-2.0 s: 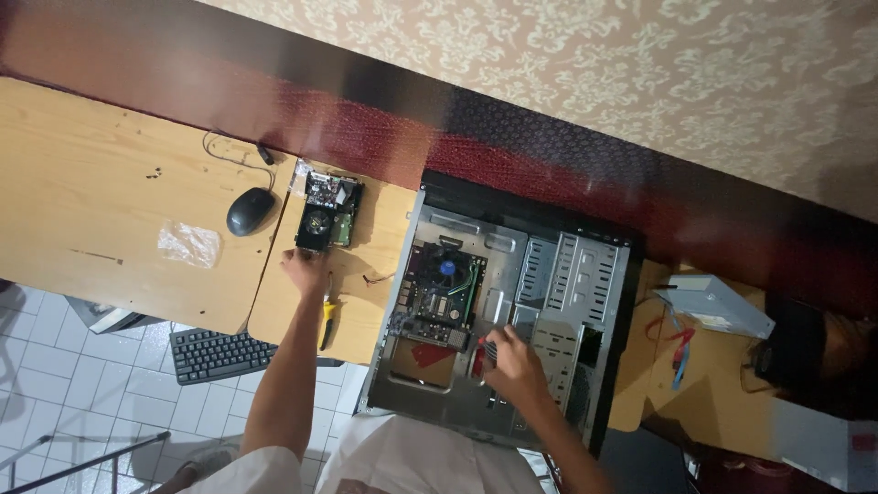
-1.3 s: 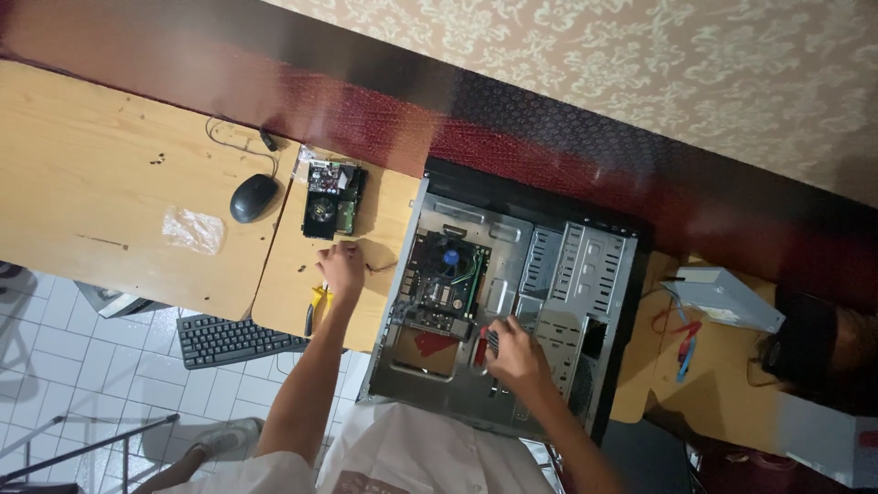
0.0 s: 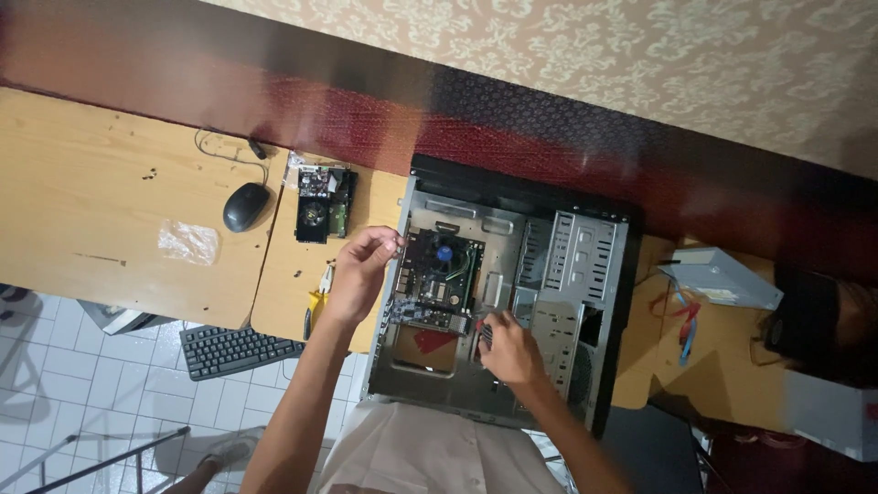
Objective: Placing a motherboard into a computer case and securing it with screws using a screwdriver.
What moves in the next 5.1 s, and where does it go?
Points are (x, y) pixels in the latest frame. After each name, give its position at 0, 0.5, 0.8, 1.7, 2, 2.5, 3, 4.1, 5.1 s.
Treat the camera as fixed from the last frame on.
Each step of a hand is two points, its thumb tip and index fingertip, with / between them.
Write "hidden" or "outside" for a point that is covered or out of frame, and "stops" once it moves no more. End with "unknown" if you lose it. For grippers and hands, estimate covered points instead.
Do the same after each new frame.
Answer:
red and black screwdriver: (481, 328) (484, 330) (521, 310) (518, 325) (520, 314) (522, 245) (504, 238) stops
small screw: (401, 243) (423, 257) (431, 263) (448, 270) (454, 278) hidden hidden hidden hidden
left hand: (395, 242)/(397, 232) (415, 254)/(421, 250) (426, 261)/(432, 260) (441, 270)/(449, 267) (449, 278)/(455, 274) (473, 332)/(477, 320) (455, 354)/(460, 341) (453, 364)/(455, 350) (454, 364)/(457, 350)
right hand: (483, 343)/(487, 328) (487, 344)/(489, 329) (525, 334)/(537, 313) (526, 353)/(534, 330) (535, 341)/(556, 319) (528, 253)/(529, 237) (508, 248)/(505, 233) (501, 244)/(506, 225) (500, 245)/(504, 222)

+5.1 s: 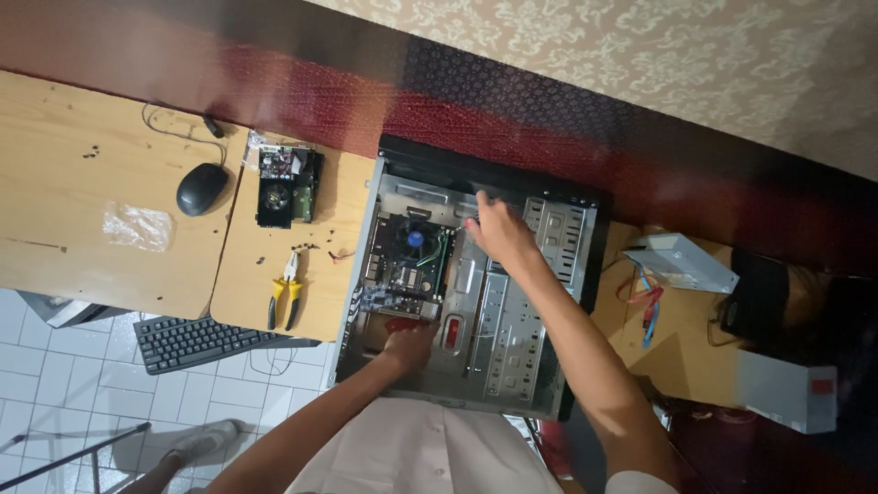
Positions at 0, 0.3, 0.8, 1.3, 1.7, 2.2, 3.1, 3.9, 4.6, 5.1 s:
left hand: (425, 349)/(428, 335) (431, 348)/(430, 346) (265, 240)/(270, 234) (267, 256)/(265, 254) (292, 241)/(292, 240) (315, 242)/(315, 234) (318, 226)/(325, 224) (361, 234)/(365, 221) (369, 237)/(370, 220) (368, 238)/(370, 222)

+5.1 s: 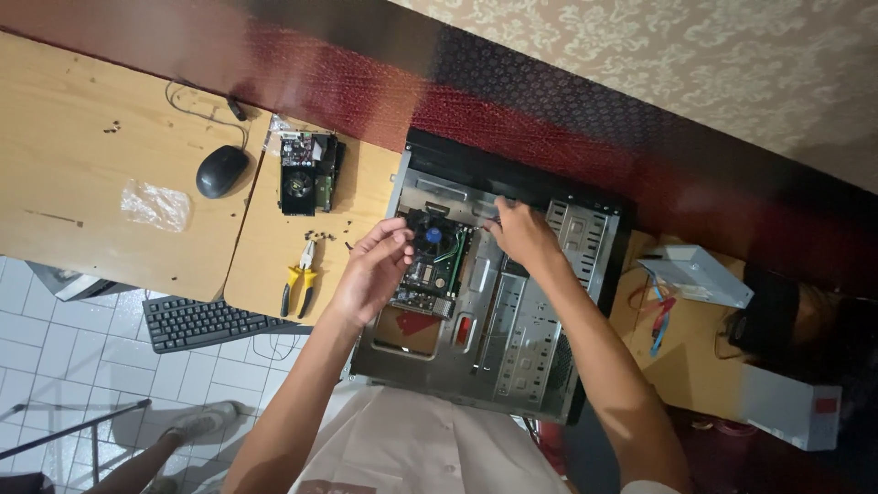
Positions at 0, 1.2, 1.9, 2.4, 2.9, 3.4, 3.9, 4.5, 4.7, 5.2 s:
red and black screwdriver: (491, 222) (492, 222) (487, 225) (486, 224) (492, 227) (505, 279) (483, 303) (492, 313) (497, 316) (495, 338)
small screw: (409, 233) (417, 250) (410, 247) (407, 247) (431, 247) (420, 249) (418, 257) (427, 267) (430, 273) (445, 307)
left hand: (402, 238)/(404, 222) (410, 248)/(412, 236) (405, 248)/(406, 237) (402, 248)/(403, 237) (426, 252)/(430, 240) (415, 254)/(420, 241) (415, 261)/(415, 245) (422, 271)/(422, 255) (427, 276)/(423, 257) (437, 305)/(437, 291)
right hand: (491, 233)/(496, 214) (495, 231)/(496, 210) (489, 231)/(498, 213) (496, 233)/(493, 217) (491, 234)/(501, 233) (519, 297)/(523, 280) (498, 322)/(501, 305) (506, 328)/(506, 315) (513, 332)/(509, 322) (508, 359)/(510, 341)

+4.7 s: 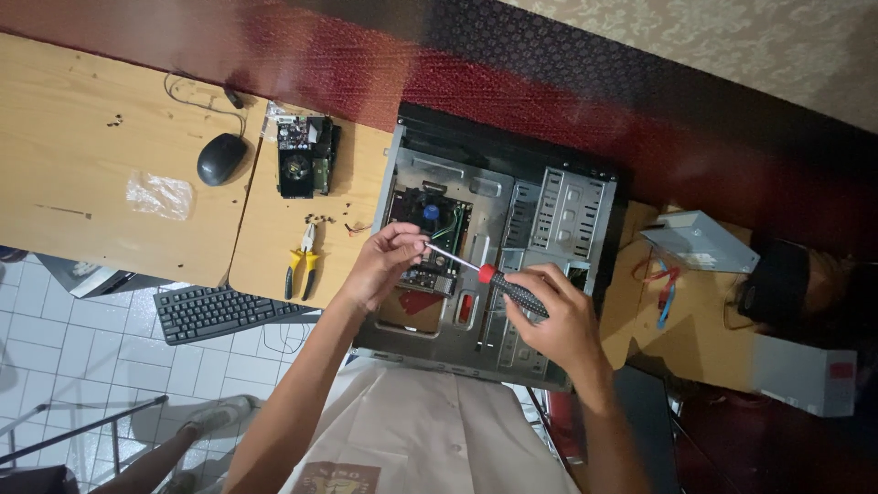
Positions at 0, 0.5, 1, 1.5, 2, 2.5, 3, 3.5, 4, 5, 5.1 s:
red and black screwdriver: (491, 276) (492, 300) (494, 310) (483, 316) (478, 314) (465, 313) (466, 304) (465, 302) (468, 307) (470, 317) (471, 314)
small screw: (427, 243) (443, 276) hidden hidden hidden hidden hidden hidden hidden hidden hidden
left hand: (424, 246)/(419, 228) (437, 278)/(437, 265) (440, 297)/(447, 290) (430, 286)/(435, 289) (431, 294)/(438, 285) (448, 305)/(453, 311) (457, 303)/(459, 305) (457, 299)/(462, 304) (460, 305)/(458, 306) (460, 305)/(467, 299) (448, 296)/(460, 288)
right hand: (508, 291)/(503, 280) (506, 321)/(507, 302) (497, 327)/(505, 312) (483, 326)/(486, 312) (478, 325)/(480, 308) (457, 324)/(465, 299) (467, 314)/(468, 297) (468, 318)/(465, 298) (473, 325)/(469, 304) stops

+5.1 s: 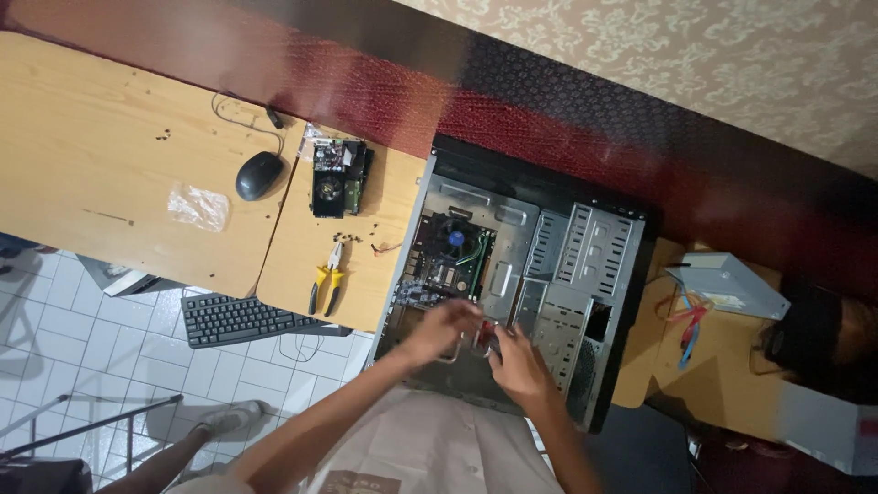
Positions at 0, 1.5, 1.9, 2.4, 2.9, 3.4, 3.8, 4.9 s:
graphics card stacked on a hard drive: (339, 176) (339, 176) (339, 176) (340, 166) (350, 174) (378, 180) (376, 189) (376, 189)
left hand: (470, 323)/(481, 315) (330, 271)/(317, 276) (325, 286)/(301, 283) (367, 193)/(304, 155) (376, 213)/(332, 161) (399, 222)/(367, 170) (359, 187)/(362, 190) (328, 218)/(331, 216)

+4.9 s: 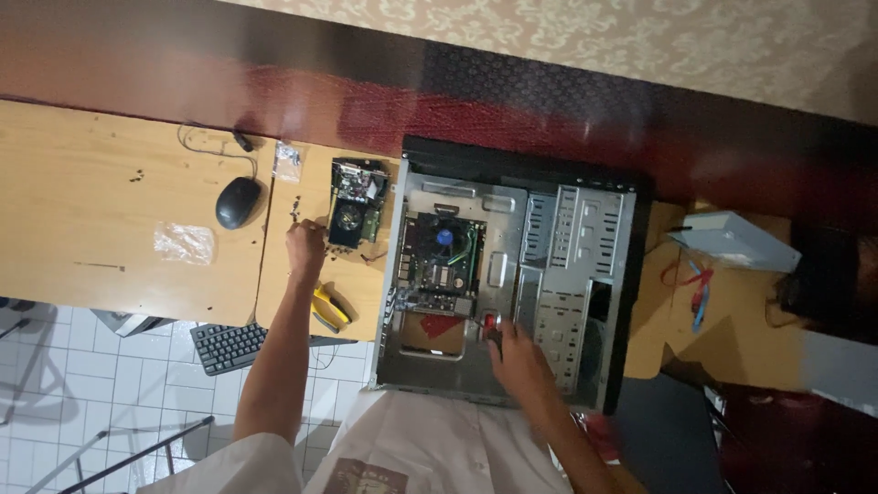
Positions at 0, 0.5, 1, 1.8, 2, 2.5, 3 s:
red and black screwdriver: (491, 329) (498, 334) (487, 333) (514, 331) (498, 329) (495, 328) (462, 246)
small screw: hidden hidden (338, 252) (421, 264) (417, 264) (412, 286) (382, 239)
left hand: (318, 232)/(321, 230) (315, 236)/(316, 234) (336, 246)/(332, 244) (408, 268)/(412, 252) (410, 271)/(410, 253) (405, 286)/(407, 270) (348, 237)/(340, 215)
right hand: (490, 346)/(496, 334) (492, 339)/(499, 338) (485, 343)/(488, 333) (535, 360)/(546, 341) (517, 354)/(525, 340) (516, 355)/(518, 337) (483, 260)/(507, 238)

